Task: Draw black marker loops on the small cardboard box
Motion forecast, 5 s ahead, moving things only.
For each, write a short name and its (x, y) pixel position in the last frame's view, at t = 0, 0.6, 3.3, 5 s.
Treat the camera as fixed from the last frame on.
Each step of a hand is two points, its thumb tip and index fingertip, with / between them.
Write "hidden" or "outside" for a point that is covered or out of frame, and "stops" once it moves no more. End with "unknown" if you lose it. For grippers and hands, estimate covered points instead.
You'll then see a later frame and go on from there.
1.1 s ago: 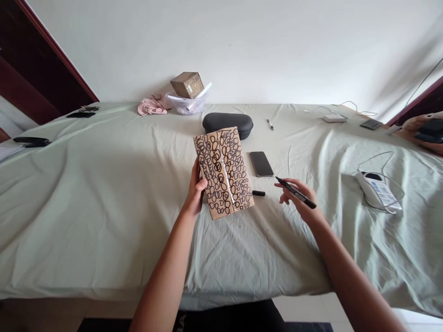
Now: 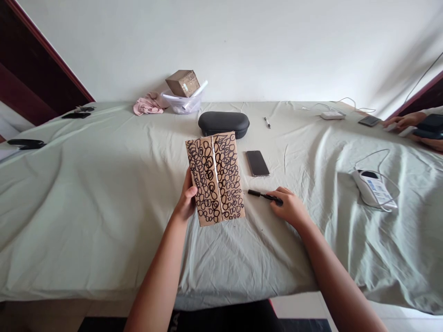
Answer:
cardboard box with black loops: (215, 179) (218, 179) (234, 164) (232, 183)
black marker pen: (273, 198) (256, 195) (274, 184) (274, 184)
left hand: (195, 185)/(199, 164) (198, 186)/(200, 162) (222, 190)/(204, 166) (209, 184)/(201, 164)
right hand: (274, 202)/(265, 196) (253, 197)/(249, 192) (247, 204)/(261, 162) (236, 202)/(266, 162)

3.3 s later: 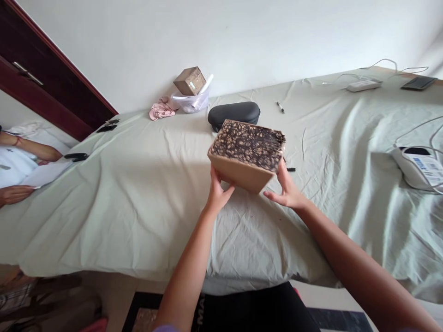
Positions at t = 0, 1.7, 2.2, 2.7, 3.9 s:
cardboard box with black loops: (246, 155) (246, 175) (244, 172) (245, 166) (242, 162)
left hand: (237, 182)/(217, 161) (223, 177)/(214, 159) (212, 170)/(223, 170) (220, 179)/(229, 163) (226, 184)/(226, 160)
right hand: (263, 194)/(275, 149) (252, 193)/(280, 150) (269, 186)/(260, 161) (270, 190)/(257, 160) (265, 180)/(254, 160)

